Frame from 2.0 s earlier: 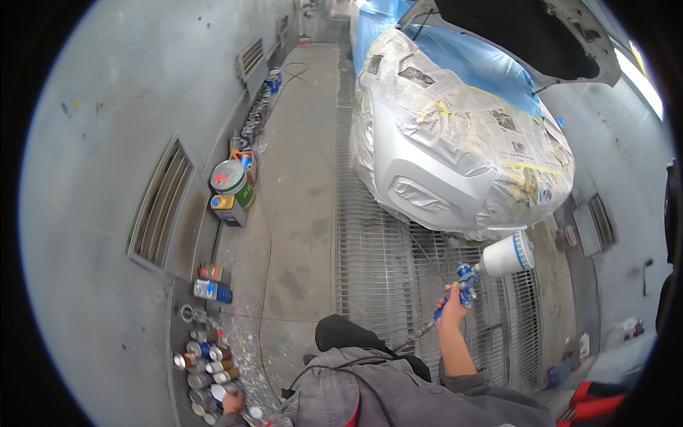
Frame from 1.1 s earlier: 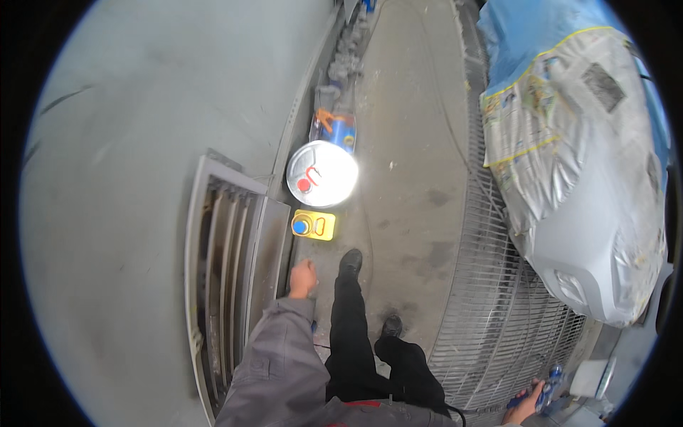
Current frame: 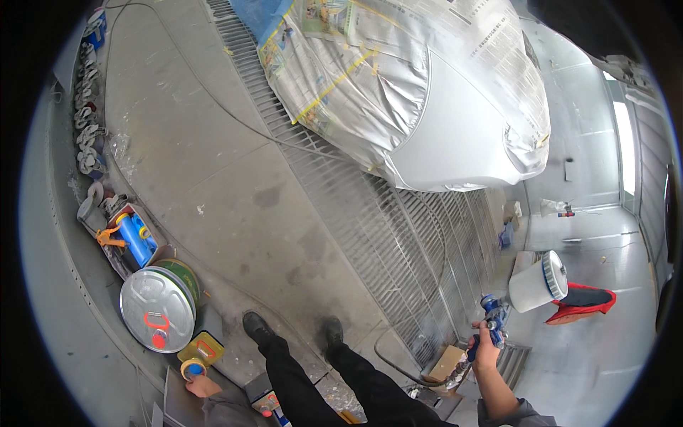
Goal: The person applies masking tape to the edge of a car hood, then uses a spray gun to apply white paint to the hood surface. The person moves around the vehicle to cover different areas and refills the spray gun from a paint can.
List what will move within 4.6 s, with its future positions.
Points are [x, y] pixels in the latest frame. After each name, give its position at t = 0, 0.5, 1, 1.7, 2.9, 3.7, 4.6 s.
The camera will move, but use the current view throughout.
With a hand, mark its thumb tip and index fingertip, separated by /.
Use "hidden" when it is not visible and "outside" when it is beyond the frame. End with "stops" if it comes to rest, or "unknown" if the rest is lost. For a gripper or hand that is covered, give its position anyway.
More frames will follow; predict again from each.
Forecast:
blue spray gun with white cup: [509, 302] [513, 286] [370, 237] [292, 193] [322, 204] stops
yellow masking tape roll: [193, 369] [210, 349] [332, 146] [377, 177] [374, 171] [367, 170] [372, 158]
paint-stained air hose: [403, 371] [421, 348] [403, 287] [371, 236] stops
left hand: [187, 374]/[190, 377] [194, 345]/[194, 346] [321, 140]/[315, 140] [367, 182]/[363, 187] [366, 160]/[365, 163] [364, 152]/[367, 149] [395, 137]/[395, 135]
right hand: [483, 322]/[480, 323] [477, 305]/[471, 306] [346, 244]/[350, 236] [291, 215]/[301, 199] [355, 173]/[361, 173] [368, 165]/[366, 164] [383, 149]/[375, 148]

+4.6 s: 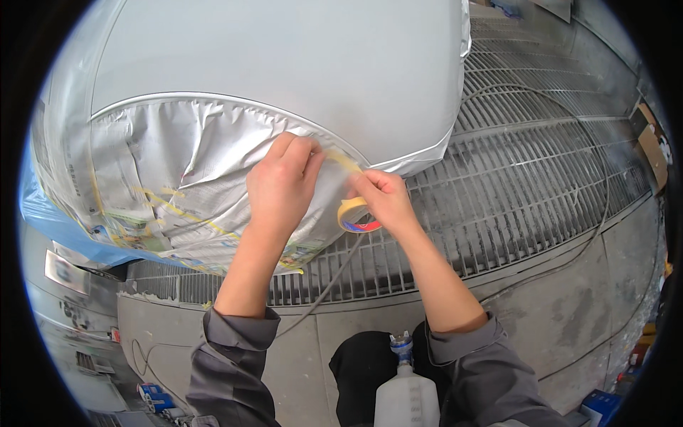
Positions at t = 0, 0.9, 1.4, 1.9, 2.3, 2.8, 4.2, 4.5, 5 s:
yellow masking tape roll: [360, 215] [347, 210] [346, 208] [348, 212] [362, 234] [366, 241] hidden [375, 225] [370, 218]
left hand: [320, 154]/[313, 154] [313, 137]/[293, 148] [323, 138]/[303, 154] [343, 148]/[321, 166] [348, 156]/[327, 171] [330, 146]/[307, 164] [332, 198]/[330, 193] [341, 185]/[337, 181] [341, 159]/[333, 161]
right hand: [351, 177]/[348, 190] [344, 165]/[337, 181] [346, 157]/[336, 177] [347, 158]/[342, 179] [356, 186]/[353, 204] [361, 195]/[359, 212] [374, 204]/[370, 205] [385, 178]/[371, 181] [360, 180]/[357, 191]

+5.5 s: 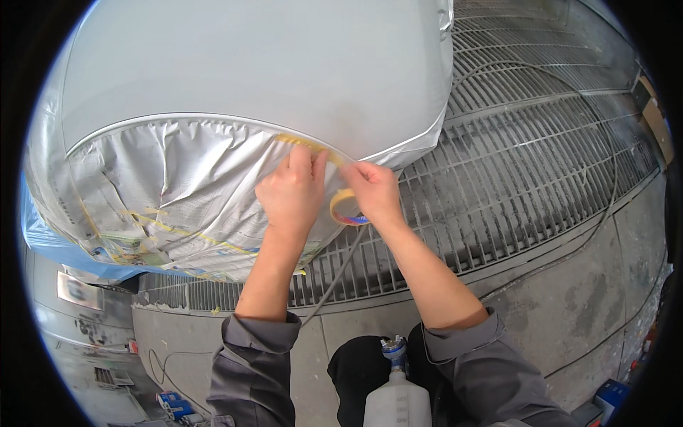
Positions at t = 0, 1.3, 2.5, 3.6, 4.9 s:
blue spray gun with white cup: [397, 384] [397, 384] [397, 384] [398, 383] [358, 312]
yellow masking tape roll: [350, 207] [374, 241] [354, 289] [358, 365] outside
paint-stained air hose: [523, 279] [523, 279] [523, 279] [523, 279] [453, 368]
left hand: [320, 152]/[306, 166] [326, 155]/[305, 174] [346, 291]/[357, 285] [380, 417]/[398, 386] outside
right hand: [345, 168]/[343, 175] [360, 209]/[366, 216] [351, 271]/[344, 253] [395, 365]/[387, 344] [409, 321]/[398, 314]

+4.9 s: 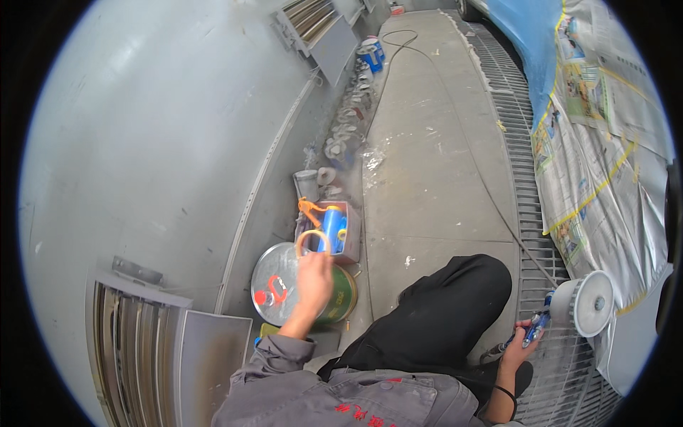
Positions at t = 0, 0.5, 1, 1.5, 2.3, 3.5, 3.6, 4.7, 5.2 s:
blue spray gun with white cup: [555, 305] [550, 356] hidden hidden outside [565, 418] [565, 417] outside [568, 399]
paint-stained air hose: [489, 358] [489, 374] [488, 391] [509, 381] [482, 396] [463, 382] [463, 381] [491, 382] [493, 365]
left hand: [329, 261]/[327, 262] [428, 239]/[436, 228] [464, 384]/[478, 390] [487, 354]/[490, 343] [472, 368]/[479, 355] outside outside/[531, 426] [465, 345]/[473, 342] [476, 320]/[475, 322]
right hand: [521, 328]/[529, 322] [512, 344]/[525, 337] outside unknown

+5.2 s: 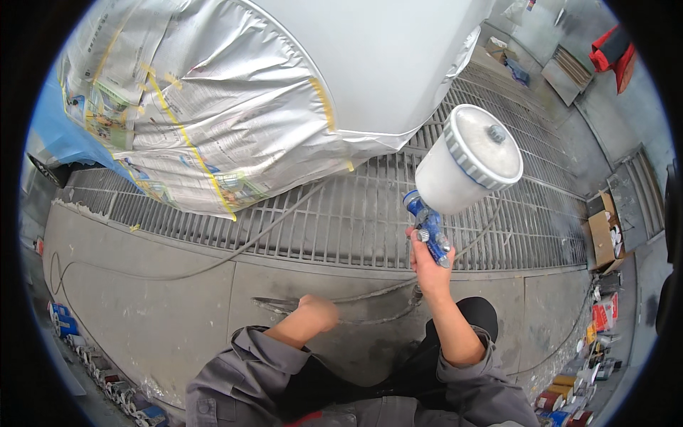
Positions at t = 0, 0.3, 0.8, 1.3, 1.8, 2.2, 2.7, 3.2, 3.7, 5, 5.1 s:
blue spray gun with white cup: [435, 203] [465, 189] [418, 190] [387, 188] [426, 187] [466, 184] [405, 169] [424, 166] [511, 154] [557, 157] [542, 155]
paint-stained air hose: [371, 321] [371, 310] [366, 316] [364, 312] [367, 310] [371, 303] [366, 303] [369, 303] [385, 302] [356, 297] [346, 310]
left hand: [318, 325]/[322, 323] [319, 320]/[321, 318] [321, 324]/[323, 323] [321, 324]/[326, 322] [322, 321]/[326, 319] [322, 318]/[326, 315] [323, 323]/[328, 321] [328, 319]/[331, 317] [344, 319]/[341, 313] [297, 292]/[297, 280] [266, 296]/[267, 286]
right hand: [416, 233]/[415, 230] [437, 217]/[433, 225] [403, 224]/[397, 224] [372, 223]/[377, 219] [404, 217]/[403, 224] [435, 209]/[430, 217] [386, 204]/[388, 209] [400, 203]/[405, 204] [480, 184]/[476, 194] [527, 183]/[519, 189] [507, 188]/[500, 195]

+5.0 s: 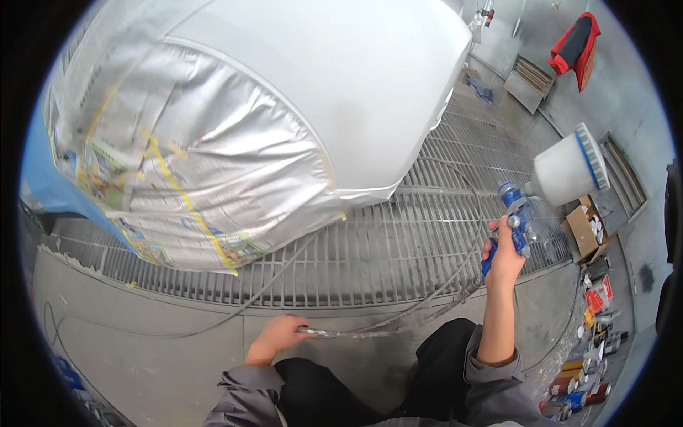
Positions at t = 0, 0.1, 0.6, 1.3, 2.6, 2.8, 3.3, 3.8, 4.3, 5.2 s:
blue spray gun with white cup: [529, 190] [516, 192] [516, 192] [408, 204] [403, 198] [401, 197] [469, 219] [507, 197] [379, 193] [310, 142]
paint-stained air hose: [374, 334] [368, 347] [374, 360] [333, 376] [282, 360] [282, 359] [328, 370] [369, 360] [355, 381] [347, 409]
left hand: [312, 337]/[309, 326] [284, 345]/[283, 336] [305, 383]/[295, 375] [271, 400]/[268, 394] [244, 412]/[240, 406] [244, 413]/[241, 407] [251, 399]/[248, 390] [297, 388]/[291, 379] [295, 405]/[292, 396] [286, 420]/[285, 413]
right hand: [505, 216]/[499, 222] [490, 225]/[484, 231] [490, 224]/[487, 236] [384, 247]/[379, 257] [366, 230]/[360, 217] [365, 229]/[361, 222] [438, 250]/[431, 255] [477, 232]/[475, 232] [369, 241]/[377, 215] [333, 217]/[342, 198]

